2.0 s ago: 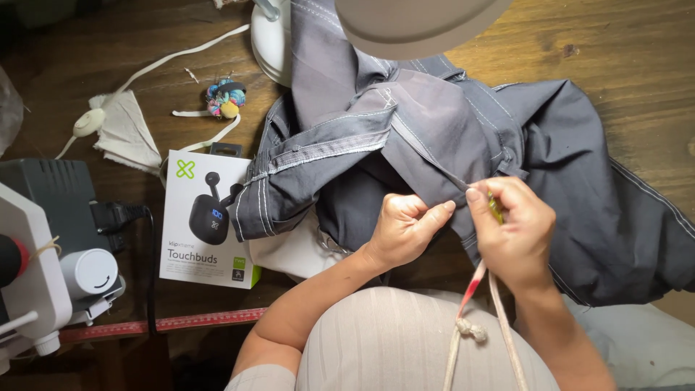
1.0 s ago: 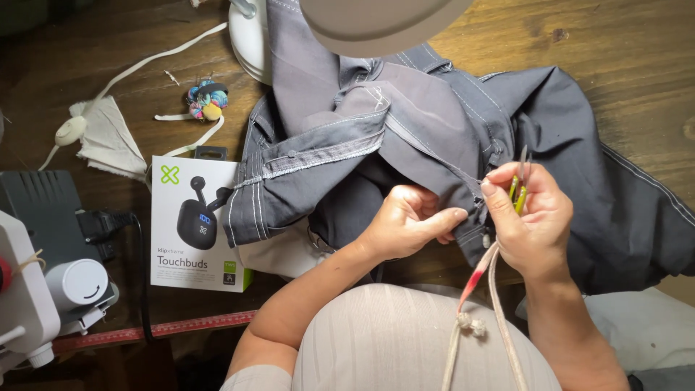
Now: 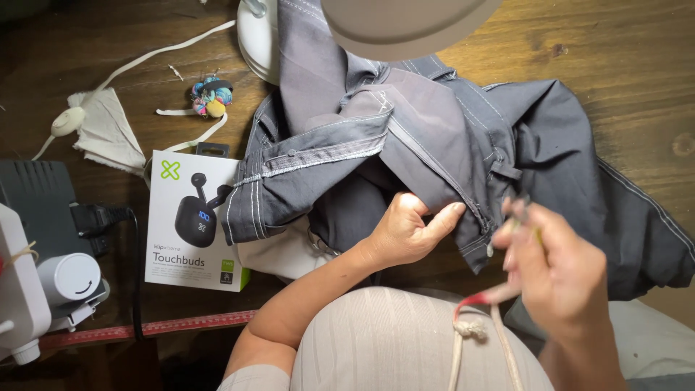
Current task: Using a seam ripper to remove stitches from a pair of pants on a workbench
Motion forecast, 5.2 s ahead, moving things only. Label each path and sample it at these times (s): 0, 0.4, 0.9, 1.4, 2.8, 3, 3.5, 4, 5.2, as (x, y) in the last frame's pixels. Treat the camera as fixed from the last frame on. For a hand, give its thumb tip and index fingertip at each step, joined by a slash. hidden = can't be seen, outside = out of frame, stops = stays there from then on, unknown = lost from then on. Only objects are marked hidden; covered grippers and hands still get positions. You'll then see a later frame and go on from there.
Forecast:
yellow-green thread snips: (523, 223) (473, 243) (475, 245) (492, 250) (495, 238) (498, 238) (508, 237) (506, 221) (497, 246)
left hand: (460, 208)/(422, 224) (458, 210)/(449, 223) (460, 199)/(416, 225) (465, 211)/(416, 225) (467, 209)/(423, 222) (470, 211)/(425, 223) (468, 208)/(456, 224) (463, 215)/(425, 226) (463, 202)/(421, 217)
right hand: (521, 233)/(507, 209) (469, 239)/(467, 232) (475, 235)/(475, 232) (481, 250)/(490, 230) (481, 226)/(492, 224) (491, 223)/(484, 221) (475, 223)/(487, 207) (494, 204)/(496, 204) (479, 244)/(493, 230)

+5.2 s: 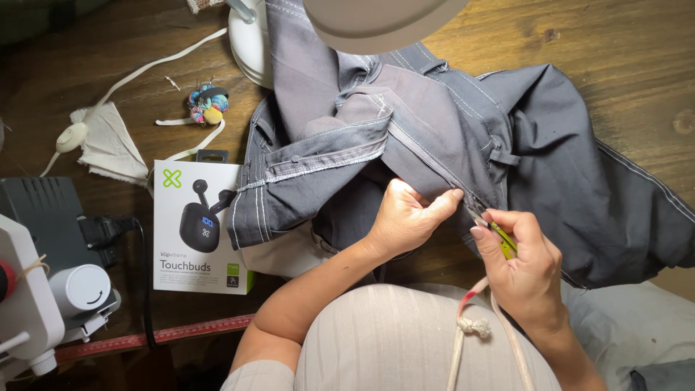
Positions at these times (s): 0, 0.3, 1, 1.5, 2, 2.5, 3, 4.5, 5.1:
yellow-green thread snips: (497, 234) (499, 228) (498, 222) (498, 220) (500, 219) (500, 218) (503, 220) (502, 206) (509, 210)
left hand: (460, 191)/(418, 209) (459, 191)/(425, 211) (465, 186)/(424, 207) (458, 188)/(456, 196) (458, 189)/(451, 203) (460, 189)/(452, 203) (459, 190)/(456, 201) (462, 185)/(443, 192) (461, 193)/(463, 179)
right hand: (480, 233)/(493, 218) (479, 222)/(492, 212) (477, 219)/(492, 207) (477, 213)/(494, 205) (478, 215)/(492, 205) (480, 212)/(493, 205) (481, 213)/(492, 206) (484, 193)/(490, 190) (482, 209)/(500, 185)

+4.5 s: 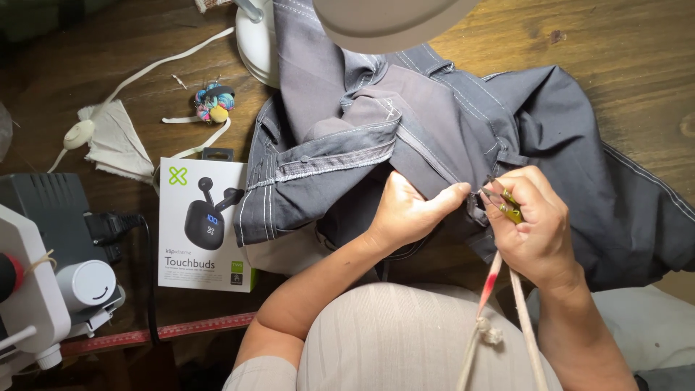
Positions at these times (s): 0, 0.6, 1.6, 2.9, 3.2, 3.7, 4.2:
yellow-green thread snips: (506, 206) (513, 211) (503, 225) (505, 225) (504, 218) stops
left hand: (466, 185)/(447, 192) (466, 193)/(467, 180) (465, 194)/(464, 197) (468, 195)/(466, 200) (467, 190)/(467, 193) (466, 188)/(466, 191) (468, 187)/(457, 202)
right hand: (488, 193)/(494, 191) (486, 210)/(504, 186) (482, 220)/(497, 211) (483, 219)/(500, 211) (481, 212)/(500, 205) stops

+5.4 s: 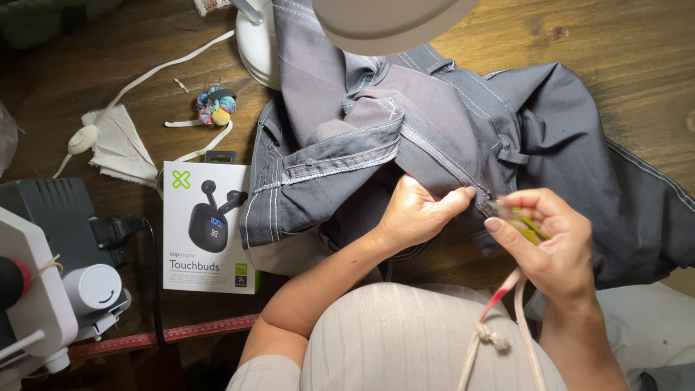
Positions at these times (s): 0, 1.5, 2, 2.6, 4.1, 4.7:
yellow-green thread snips: (523, 224) (507, 232) (507, 220) (508, 220) (528, 222) (506, 195)
left hand: (471, 188)/(471, 192) (464, 184)/(459, 180) (464, 184)/(463, 182) (467, 185)/(465, 184) (464, 185)/(466, 186) (457, 198)/(458, 200)
right hand: (491, 225)/(505, 202) (486, 235)/(497, 210) (487, 216)/(496, 201) (487, 219)/(499, 203) (489, 211)/(510, 191) (505, 180)/(501, 185)

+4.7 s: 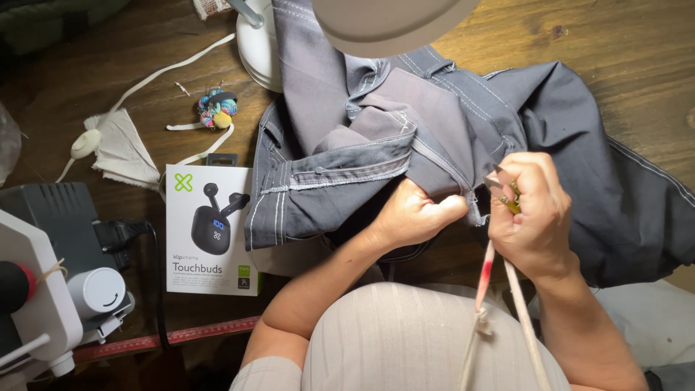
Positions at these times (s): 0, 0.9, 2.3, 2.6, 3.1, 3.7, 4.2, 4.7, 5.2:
yellow-green thread snips: (509, 195) (507, 221) (508, 216) (511, 217) (514, 218) (511, 215) stops
left hand: (460, 199)/(461, 201) (470, 195)/(470, 198) (463, 182)/(465, 185) (464, 182)/(464, 189) (464, 179)/(466, 182) (465, 181)/(465, 185) (470, 187)/(471, 189) (470, 187)/(468, 193) (472, 191)/(465, 200)
right hand: (507, 181)/(504, 185) (488, 219)/(501, 205) (486, 211)/(501, 202) (495, 207)/(493, 199) (491, 208)/(502, 200) (488, 207)/(500, 197) (486, 207)/(497, 196) (487, 206)/(498, 196) (494, 204)/(492, 204)

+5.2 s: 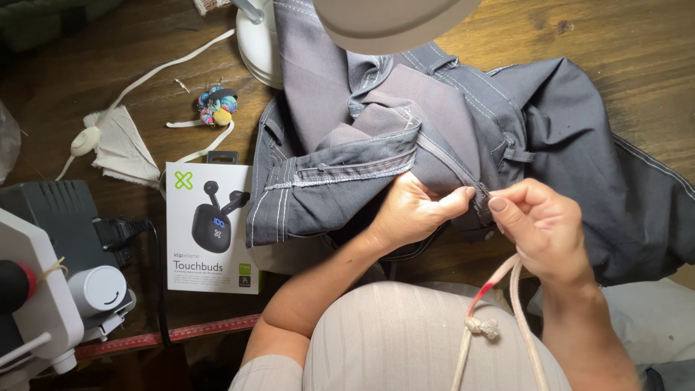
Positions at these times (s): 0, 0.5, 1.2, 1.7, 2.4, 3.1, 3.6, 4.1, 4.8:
yellow-green thread snips: (510, 213) (512, 215) (512, 217) (497, 195) (508, 195) (495, 216) (499, 206) (495, 204) (502, 212)
left hand: (473, 190)/(466, 199) (472, 188)/(470, 194) (469, 186)/(468, 189) (461, 178)/(472, 176) (456, 169)/(463, 162) (458, 167)/(464, 158) (462, 172)/(469, 163) stops
right hand: (495, 202)/(494, 203) (489, 206)/(501, 196) (490, 205)/(496, 199) (472, 182)/(478, 188) (497, 182)/(493, 178) (477, 210)/(487, 196) (479, 197)/(488, 187) (477, 195)/(486, 188) (483, 204)/(494, 195)

